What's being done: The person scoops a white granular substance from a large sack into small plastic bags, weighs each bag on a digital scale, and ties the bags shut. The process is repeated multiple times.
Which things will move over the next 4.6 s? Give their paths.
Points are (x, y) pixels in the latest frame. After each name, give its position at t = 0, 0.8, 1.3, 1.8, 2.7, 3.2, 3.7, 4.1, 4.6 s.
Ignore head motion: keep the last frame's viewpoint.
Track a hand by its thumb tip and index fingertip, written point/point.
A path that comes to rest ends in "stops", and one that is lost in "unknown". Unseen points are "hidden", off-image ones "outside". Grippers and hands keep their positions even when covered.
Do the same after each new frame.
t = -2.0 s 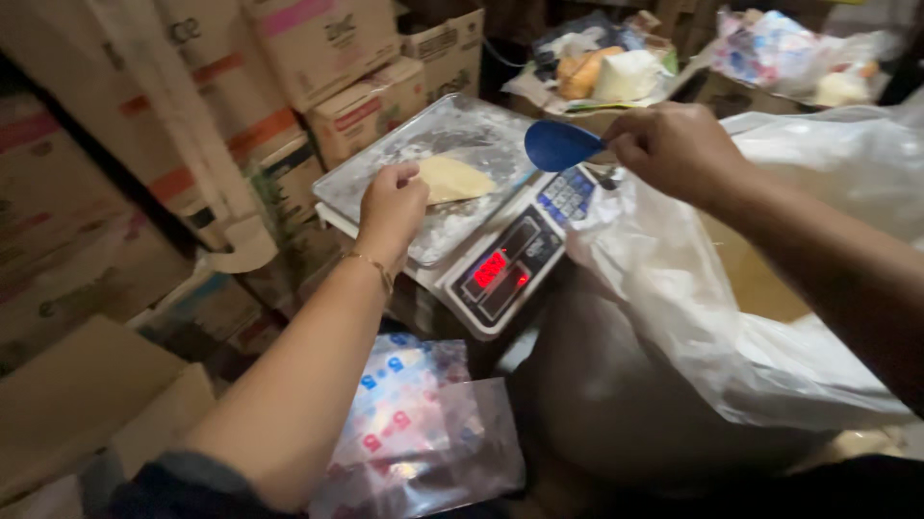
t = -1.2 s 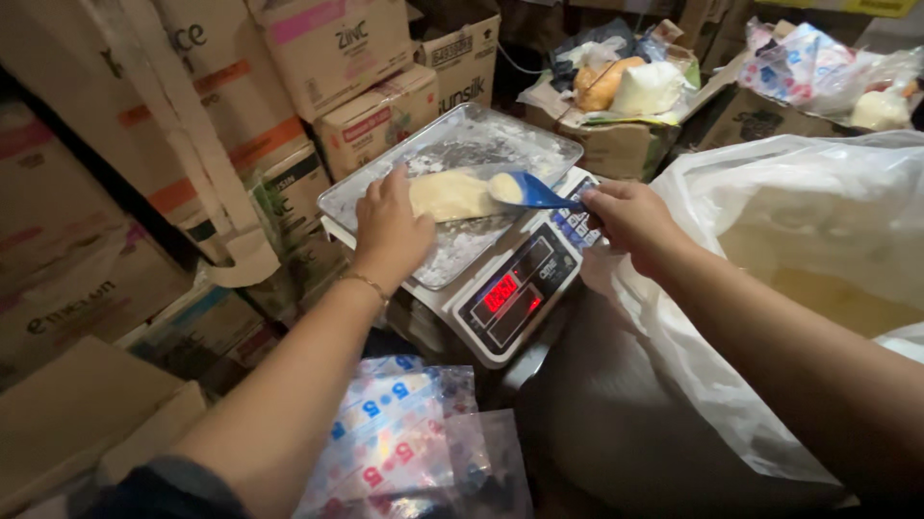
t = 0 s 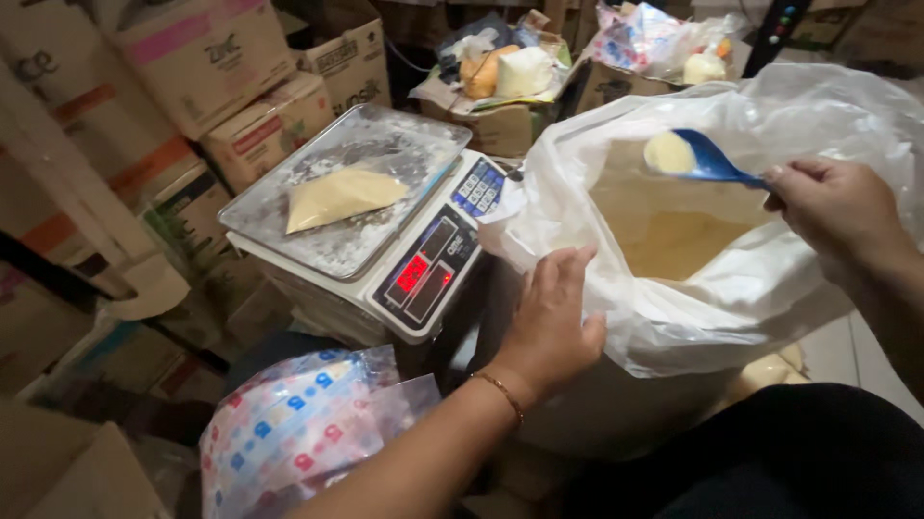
blue plastic scoop: (700, 159) (679, 228) (679, 276) stops
small clear bag of pale granules: (344, 198) (344, 198) (344, 198) (344, 198) (309, 175) (355, 123) (635, 175) (626, 238) (651, 256)
left hand: (599, 318)/(587, 247) (586, 331)/(573, 262) (582, 211)/(573, 188) (505, 133)/(497, 122) (336, 104)/(343, 97) outside (565, 38)/(553, 40) (594, 132)/(585, 134) (649, 205)/(628, 160)
right hand: (767, 173)/(761, 184) (713, 249)/(717, 239) (640, 161)/(650, 126) (588, 188)/(583, 170) (369, 145)/(372, 121) (414, 78)/(404, 40) (682, 69)/(679, 68) (698, 169)/(694, 174) (699, 177)/(694, 181)

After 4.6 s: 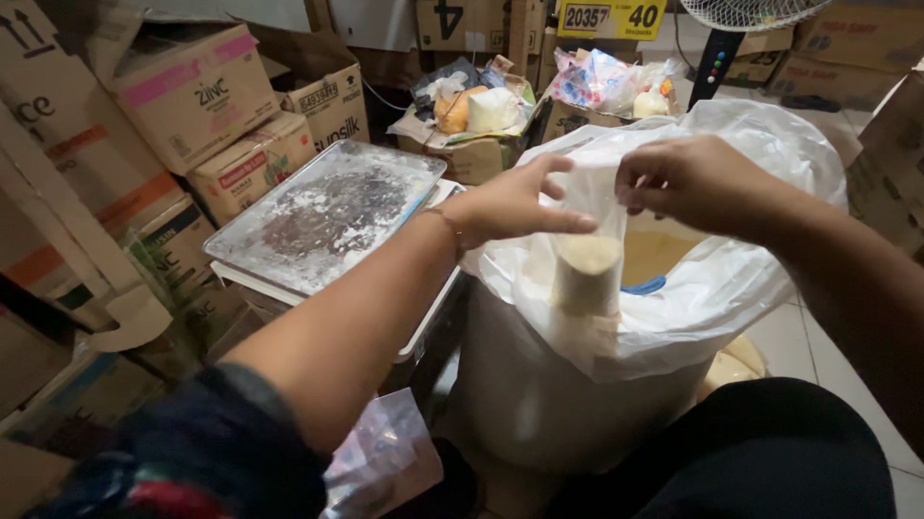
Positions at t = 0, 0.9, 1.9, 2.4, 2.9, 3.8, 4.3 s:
small clear bag of pale granules: (588, 262) (612, 259) (688, 220) (604, 266) (608, 279) (626, 241) hidden
left hand: (587, 220)/(570, 183) (530, 264)/(495, 264) (544, 222)/(526, 227) (613, 287)/(618, 241) (634, 243)/(627, 265) (682, 174)/(678, 192) (656, 214)/(648, 218)
right hand: (627, 194)/(624, 198) (629, 206)/(617, 222) (715, 159)/(696, 173) (604, 224)/(592, 222) (650, 218)/(648, 225) (617, 216)/(614, 208) (573, 234)/(580, 231)

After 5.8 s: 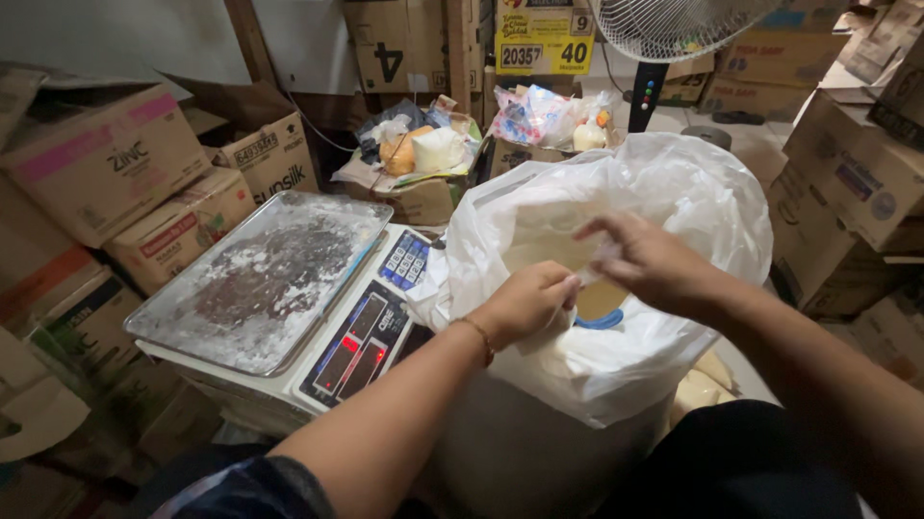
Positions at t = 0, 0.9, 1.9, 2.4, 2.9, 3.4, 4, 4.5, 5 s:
small clear bag of pale granules: (556, 320) (818, 102) (557, 330) (564, 356) (574, 351) (564, 355) (566, 356) (563, 357) (576, 347)
left hand: (573, 283)/(570, 305) (678, 100)/(673, 121) (550, 281)/(554, 282) (564, 294)/(565, 293) (577, 298)/(574, 296) (575, 310)/(570, 287) (574, 296)/(567, 282) (569, 295)/(557, 281) (580, 297)/(584, 312)
right hand: (592, 270)/(584, 249) (685, 152)/(660, 177) (563, 272)/(566, 271) (569, 305)/(574, 287) (583, 303)/(586, 296) (582, 315)/(581, 306) (578, 309)/(588, 304) (576, 309)/(580, 311) (594, 293)/(608, 294)

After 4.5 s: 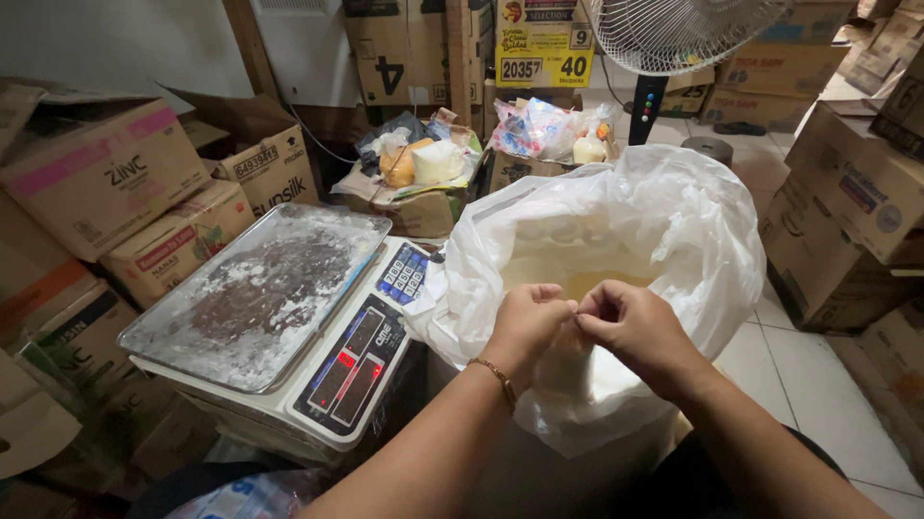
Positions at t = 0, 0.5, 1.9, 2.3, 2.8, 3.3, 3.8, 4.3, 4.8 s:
small clear bag of pale granules: (564, 366) (579, 357) (586, 377) (592, 375) (606, 372) (638, 356) (710, 288) (869, 335) (755, 422)
left hand: (572, 303)/(560, 289) (583, 306)/(587, 321) (602, 324)/(587, 315) (613, 318)/(602, 302) (624, 301)/(608, 299) (649, 289)/(644, 268) (735, 347)/(716, 327) (716, 411)/(715, 371) (668, 378)/(668, 315)
right hand: (578, 318)/(583, 320) (597, 302)/(611, 303) (611, 312)/(610, 317) (628, 294)/(623, 301) (632, 273)/(624, 293) (661, 253)/(659, 286) (772, 246)/(751, 226) (876, 334)/(876, 342) (759, 398)/(759, 404)

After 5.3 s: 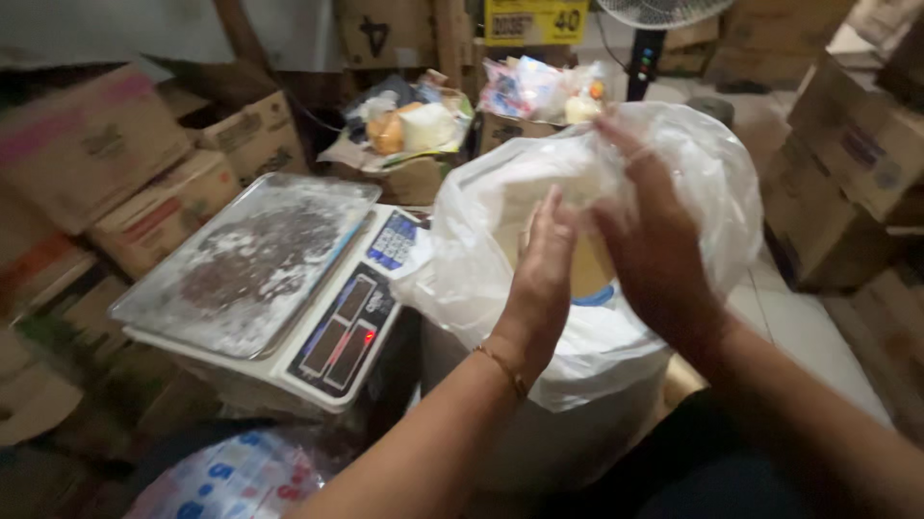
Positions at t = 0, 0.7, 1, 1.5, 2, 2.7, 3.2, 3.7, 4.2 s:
left hand: (565, 227)/(558, 192) (107, 318)/(188, 278) (36, 442)/(56, 430) (135, 482)/(148, 486) outside outside (265, 431)/(251, 444) (240, 448)/(230, 444) (225, 453)/(219, 450)
right hand: (597, 210)/(611, 139) (295, 335)/(274, 304) (277, 357)/(250, 319) (235, 380)/(215, 360) (236, 379)/(220, 362) outside/(84, 454) (315, 432)/(306, 434) (351, 401)/(336, 402) (343, 393)/(330, 399)

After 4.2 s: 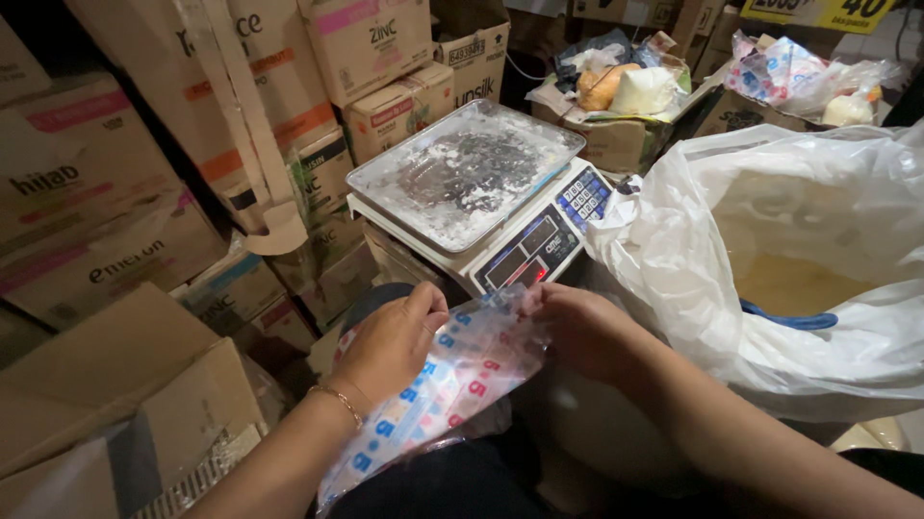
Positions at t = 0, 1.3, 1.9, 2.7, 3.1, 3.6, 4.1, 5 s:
red and blue printed plastic bag packet: (479, 421) (479, 421) (318, 440) (294, 396) hidden hidden hidden hidden
red and blue printed plastic bag packet: (440, 386) (442, 400) (229, 472) (268, 399) stops
empty clear plastic bag: hidden hidden (498, 245) (643, 300) (688, 298) (557, 283) (557, 311) (704, 325)
empty clear plastic bag: hidden hidden hidden hidden (614, 350) (390, 317) (174, 423) hidden
flat clear plastic bag: hidden hidden outside (136, 444) hidden hidden hidden hidden
left hand: (444, 315)/(437, 311) (466, 341)/(445, 325) (201, 398)/(199, 391) (572, 246)/(560, 223) (705, 262)/(664, 273) (356, 291)/(374, 296) (203, 424)/(157, 405) (718, 299)/(699, 271)
right hand: (535, 309)/(522, 310) (542, 276)/(539, 287) (562, 194)/(554, 200) (721, 186)/(706, 198) (739, 239)/(731, 241) (633, 231)/(611, 244) (600, 245)/(592, 252) (697, 326)/(720, 344)

